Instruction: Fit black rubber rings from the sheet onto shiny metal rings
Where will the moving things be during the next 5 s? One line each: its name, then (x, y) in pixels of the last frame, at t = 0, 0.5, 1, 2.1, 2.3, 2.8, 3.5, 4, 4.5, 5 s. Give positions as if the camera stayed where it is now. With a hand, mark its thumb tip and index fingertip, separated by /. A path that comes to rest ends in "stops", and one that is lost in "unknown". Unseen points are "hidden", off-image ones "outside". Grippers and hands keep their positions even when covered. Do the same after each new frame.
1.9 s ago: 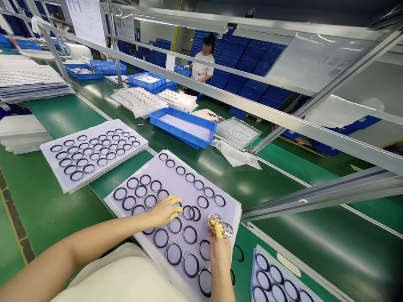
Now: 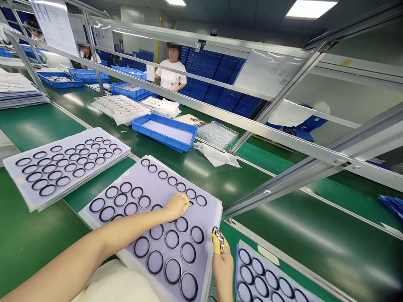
stack of shiny metal rings: hidden (142, 205) (142, 208) (145, 218) (157, 233) (167, 256) (177, 255) (213, 258) (234, 262) (217, 251)
small bunch of metal rings: (218, 238) (197, 210) (174, 196) hidden hidden hidden hidden hidden hidden hidden
black and silver ring: (201, 200) (201, 200) (201, 200) (201, 200) (201, 200) (201, 200) (201, 200) (201, 200) (215, 222) (212, 246)
left hand: (188, 205)/(188, 207) (142, 208)/(142, 209) (140, 212)/(139, 214) (141, 215)/(139, 218) (147, 217)/(149, 213) (158, 232)/(162, 232) (168, 232)/(170, 231) (204, 204)/(204, 203) (215, 207)/(214, 205) (218, 221)/(212, 216)
right hand: (214, 237)/(212, 234) (192, 212)/(194, 209) (170, 201)/(173, 195) (179, 209)/(174, 206) (173, 230)/(164, 227) (182, 266)/(171, 268) (194, 266)/(181, 267) (228, 274)/(214, 269) (250, 280)/(235, 277) (231, 268)/(219, 258)

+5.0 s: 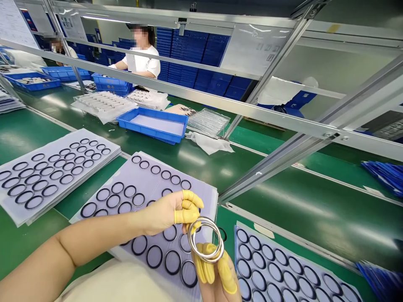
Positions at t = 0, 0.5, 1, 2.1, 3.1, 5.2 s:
stack of shiny metal rings: (208, 242) (212, 237) (219, 228) (222, 244) (204, 249) hidden
black and silver ring: (186, 185) (186, 185) (205, 211) hidden hidden hidden
black and silver ring: (176, 180) (176, 180) (176, 180) (200, 203) hidden hidden
left hand: (202, 215)/(199, 209) (193, 188)/(193, 186) (204, 192)/(201, 191) (198, 192)/(198, 188) (174, 179)/(173, 176) (160, 176)/(159, 172)
right hand: (222, 258)/(211, 249) (221, 246)/(214, 235) (222, 237)/(216, 231) (230, 256)/(225, 250) (218, 272)/(206, 270) unknown

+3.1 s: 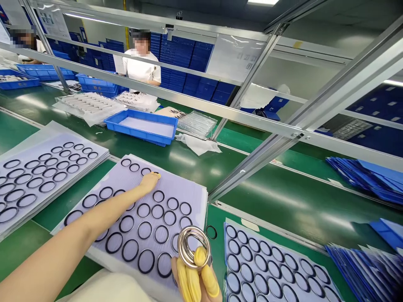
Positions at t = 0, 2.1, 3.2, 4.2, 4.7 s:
stack of shiny metal rings: (194, 247) hidden (187, 240) (172, 217) (171, 216)
black and silver ring: (145, 171) (143, 174) (170, 233) hidden hidden
black and silver ring: (134, 167) (134, 167) (134, 167) (134, 166) (153, 198)
left hand: (165, 181)/(164, 178) (151, 178)/(149, 175) (170, 213)/(179, 207) (143, 169)/(142, 165) (149, 186)/(149, 190)

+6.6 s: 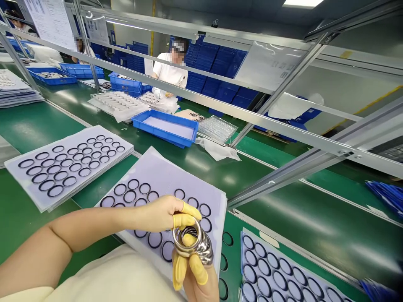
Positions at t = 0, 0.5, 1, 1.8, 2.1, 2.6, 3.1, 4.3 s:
stack of shiny metal rings: (195, 242) (194, 271) (196, 269) (196, 267) (201, 271) (196, 276) stops
left hand: (197, 221)/(202, 225) (191, 273)/(219, 245) (199, 262)/(217, 249) (162, 297)/outside outside (187, 251)/(175, 282) (182, 283)/(178, 265) (180, 263)/(179, 277)
right hand: (194, 255)/(188, 244) (171, 288)/(164, 275) (170, 285)/(163, 270) (166, 280)/(162, 253) outside/(160, 264) outside/(189, 234) outside/(189, 230) outside/(165, 282)

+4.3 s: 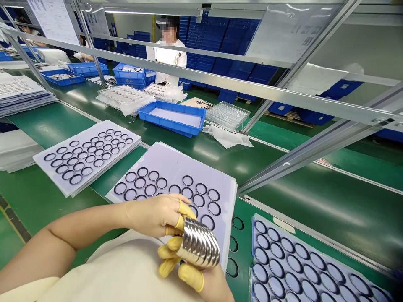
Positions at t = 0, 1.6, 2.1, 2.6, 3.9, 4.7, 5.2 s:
stack of shiny metal rings: (199, 243) (199, 245) (204, 239) (202, 233) (199, 230) (199, 238) (200, 245)
left hand: (185, 233)/(184, 245) (180, 230)/(183, 263) (195, 230)/(191, 240) (194, 238)/(191, 235) (196, 233)/(191, 237) (197, 244)/(196, 239) (195, 248)/(187, 251)

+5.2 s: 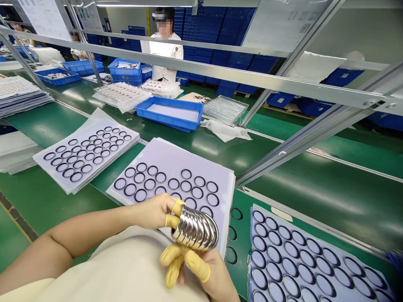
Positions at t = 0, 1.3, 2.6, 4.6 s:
stack of shiny metal rings: (195, 229) (196, 240) (168, 197) (153, 195)
black and silver ring: hidden hidden (200, 211) (216, 168)
left hand: (191, 232)/(183, 235) (174, 227)/(183, 259) (164, 195)/(162, 198) (152, 192)/(150, 191)
right hand: (187, 257)/(168, 251) (171, 286)/(187, 205) (213, 224)/(203, 228) (222, 172)/(213, 174)

